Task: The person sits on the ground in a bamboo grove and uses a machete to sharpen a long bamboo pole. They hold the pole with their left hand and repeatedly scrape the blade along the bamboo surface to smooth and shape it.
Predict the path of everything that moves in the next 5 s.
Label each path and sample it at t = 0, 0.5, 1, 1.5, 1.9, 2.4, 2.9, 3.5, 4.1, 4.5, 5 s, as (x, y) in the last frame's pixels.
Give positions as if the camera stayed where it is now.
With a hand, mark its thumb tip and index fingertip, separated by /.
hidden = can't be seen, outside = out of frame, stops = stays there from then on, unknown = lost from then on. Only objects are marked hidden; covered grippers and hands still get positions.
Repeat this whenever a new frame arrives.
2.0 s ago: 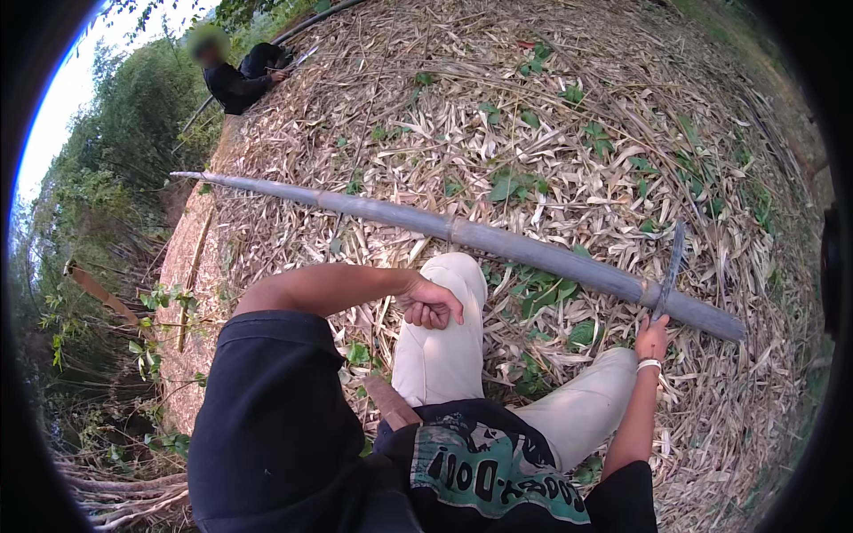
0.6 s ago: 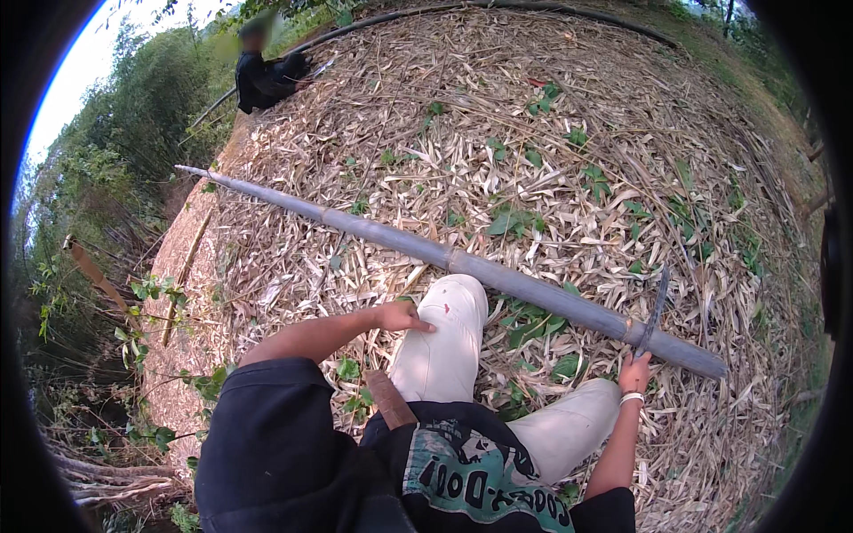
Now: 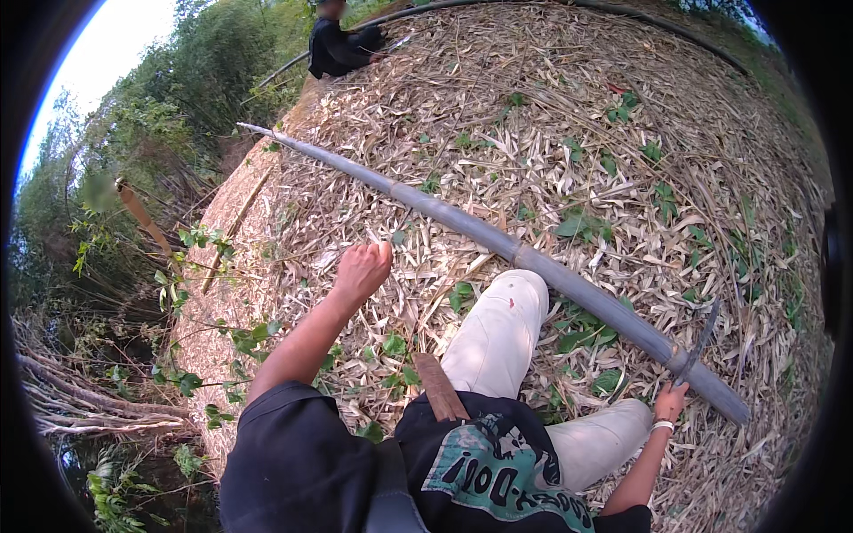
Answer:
long gray bamboo pole: (513, 251) (513, 251) (513, 251) (513, 251) (513, 251) (513, 251) (513, 251) (570, 295) (584, 307) (590, 300) (590, 291)
machete: (697, 349) (693, 346) (689, 355) (689, 355) (698, 354) (697, 350) (693, 356) (691, 349) (688, 386) (639, 365) (641, 358)
left hand: (383, 253)/(376, 259) (480, 341)/(458, 338) (432, 416)/(454, 395) (415, 405)/(417, 399) (429, 315)/(421, 317) (423, 297)/(411, 314) (477, 355)/(446, 354) (542, 296)/(559, 268) (534, 289)/(547, 268) (536, 285)/(553, 258) (535, 277)/(557, 265)
right hand: (669, 383)/(683, 382) (665, 382)/(677, 383) (661, 384)/(672, 387) (659, 385)/(670, 389) (667, 388)/(680, 385) (668, 387)/(682, 383) (666, 391)/(679, 389) (666, 385)/(676, 396) (645, 412)/(649, 425) (623, 414)/(633, 425) (625, 404)/(634, 415)

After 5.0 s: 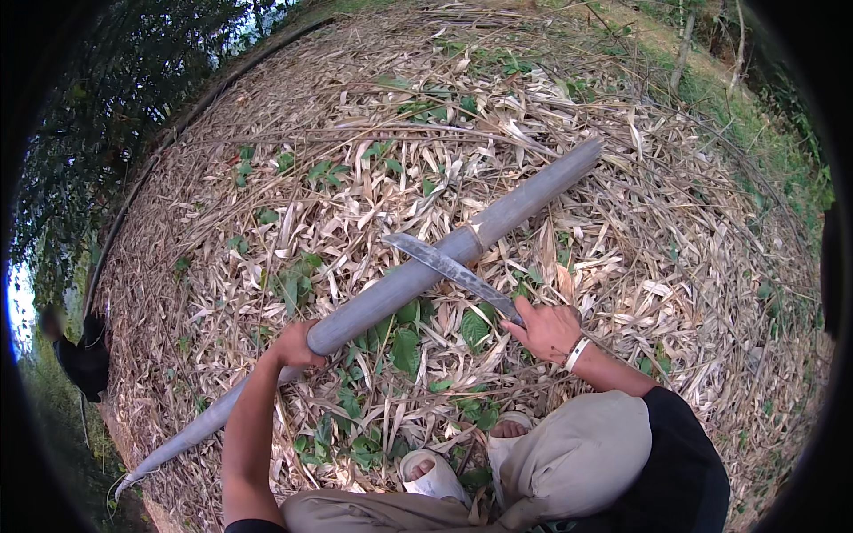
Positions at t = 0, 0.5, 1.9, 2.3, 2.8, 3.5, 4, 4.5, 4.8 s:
long gray bamboo pole: (369, 306) (368, 304) (362, 302) (355, 295) (362, 304) (354, 290) (358, 285) (356, 262) (347, 273)
machete: (461, 276) (463, 290) (466, 253) (479, 236) (508, 229) (470, 242) (482, 239) (469, 226) (517, 210)
left hand: (321, 364)/(323, 331) (315, 366)/(324, 338) (314, 360)/(302, 325) (307, 361)/(312, 321) (316, 361)/(313, 324) (309, 351)/(297, 313) (306, 351)/(308, 313) (302, 335)/(288, 306) (302, 334)/(290, 304)
right hand: (511, 312)/(531, 301) (517, 326)/(536, 313) (505, 305)/(524, 293) (503, 300)/(525, 289) (514, 300)/(535, 295) (506, 301)/(527, 291) (507, 300)/(527, 289) (495, 285)/(517, 278) (524, 270)/(544, 274)

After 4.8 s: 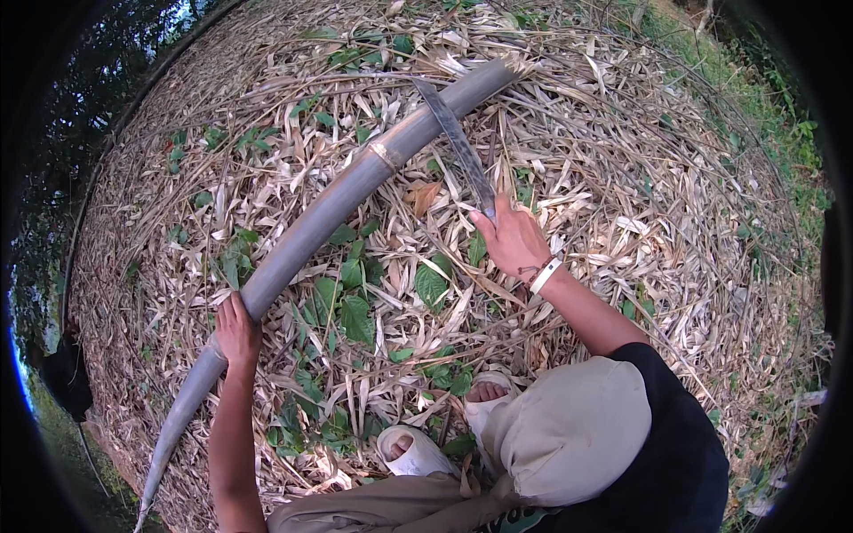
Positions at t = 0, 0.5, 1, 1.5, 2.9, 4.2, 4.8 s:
long gray bamboo pole: (296, 244) (290, 243) (294, 244) (288, 247) (292, 254) (305, 270) (313, 287)
machete: (460, 147) (409, 183) (454, 148) (427, 158) (340, 232) (361, 234) (352, 280)
left hand: (253, 321)/(233, 292) (256, 323)/(234, 288) (261, 323)/(238, 290) (253, 328)/(245, 287) (263, 317)/(240, 294) (272, 340)/(250, 305) (280, 347)/(259, 322)
right hand: (476, 213)/(501, 215) (454, 246)/(479, 235) (469, 216)/(491, 208) (454, 238)/(476, 227) (411, 266)/(420, 232) (419, 268)/(439, 247) (422, 305)/(445, 281)

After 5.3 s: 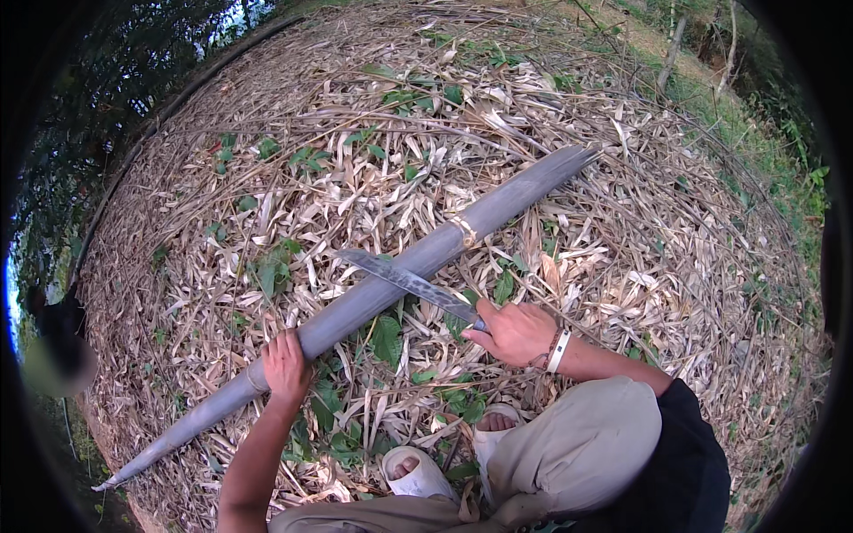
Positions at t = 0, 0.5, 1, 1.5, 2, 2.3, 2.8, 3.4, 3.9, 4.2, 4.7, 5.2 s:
long gray bamboo pole: (349, 312) (358, 300) (366, 230) (472, 227) (429, 260) (419, 258) (422, 254) (395, 257) (397, 254) (394, 253) (384, 265) (375, 267)
machete: (418, 286) (419, 285) (652, 179) (663, 186) (434, 313) (549, 193) (550, 175) (455, 246) (482, 226) (490, 215) (467, 238) (509, 204)
left hand: (299, 360)/(290, 332) (299, 358)/(286, 331) (313, 307)/(295, 270) (488, 253)/(448, 183) (362, 345)/(342, 300) (355, 342)/(348, 309) (359, 330)/(352, 298) (349, 321)/(326, 290) (337, 313)/(324, 288) (345, 320)/(326, 285) (331, 329)/(312, 299) (326, 328)/(305, 300)
right hand: (476, 323)/(499, 307) (477, 319)/(499, 303) (641, 224)/(633, 236) (635, 244)/(634, 252) (505, 342)/(522, 320) (557, 267)/(575, 263) (571, 241)/(582, 227) (543, 271)/(540, 248) (554, 271)/(556, 253) (552, 276)/(555, 262) (542, 286)/(543, 266) (546, 267)/(550, 255)

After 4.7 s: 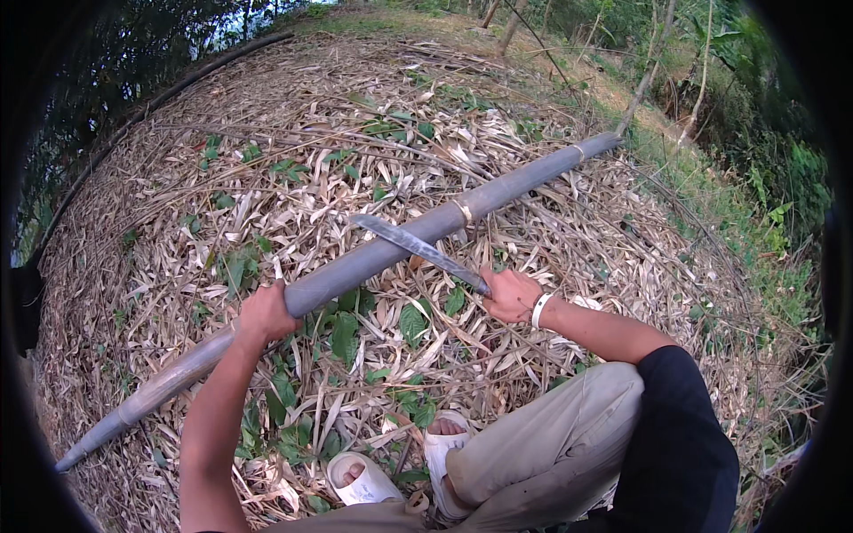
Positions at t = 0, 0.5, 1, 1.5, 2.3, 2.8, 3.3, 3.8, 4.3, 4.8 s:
machete: (426, 252) (466, 226) (433, 240) (426, 260) (452, 247) (439, 276) (505, 232) (518, 233) (490, 233) (467, 237)
left hand: (294, 325)/(279, 295) (289, 324)/(272, 296) (288, 334)/(278, 300) (283, 334)/(279, 312) (294, 340)/(274, 309) (286, 344)/(265, 311) (290, 346)/(272, 317) (277, 344)/(264, 315) (281, 350)/(269, 313) (288, 350)/(264, 319)
right hand: (493, 298)/(494, 281) (497, 283)/(501, 273) (487, 291)/(490, 280) (494, 295)/(499, 286) (503, 299)/(506, 285) (503, 320)/(505, 304) (504, 299)/(510, 294) (506, 299)/(512, 293) (507, 304)/(514, 296) (498, 309)/(503, 297)

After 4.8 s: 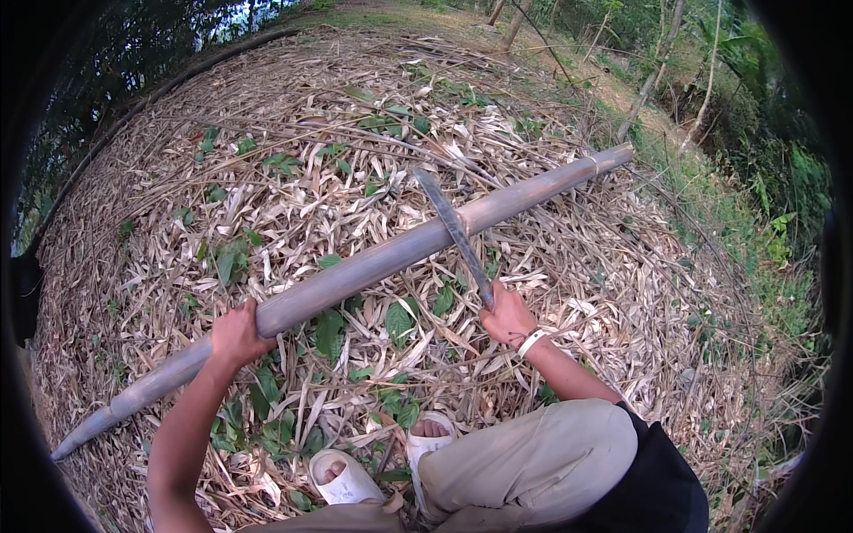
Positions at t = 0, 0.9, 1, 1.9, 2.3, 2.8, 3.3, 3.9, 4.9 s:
machete: (457, 236) (449, 236) (389, 270) (490, 220) (509, 217) (509, 228) (479, 234) (486, 229) (456, 224)
left hand: (273, 345)/(250, 313) (267, 337)/(249, 309) (264, 339)/(246, 311) (267, 336)/(254, 307) (269, 337)/(257, 303) (268, 346)/(249, 311) (258, 355)/(253, 313) (257, 350)/(245, 313) (253, 347)/(248, 305)
right hand: (486, 311)/(493, 298) (473, 309)/(480, 302) (449, 326)/(456, 315) (481, 290)/(488, 290) (494, 285)/(500, 281) (505, 299)/(510, 298) (496, 308)/(503, 306) (489, 303)/(495, 301) (480, 298)/(487, 293)

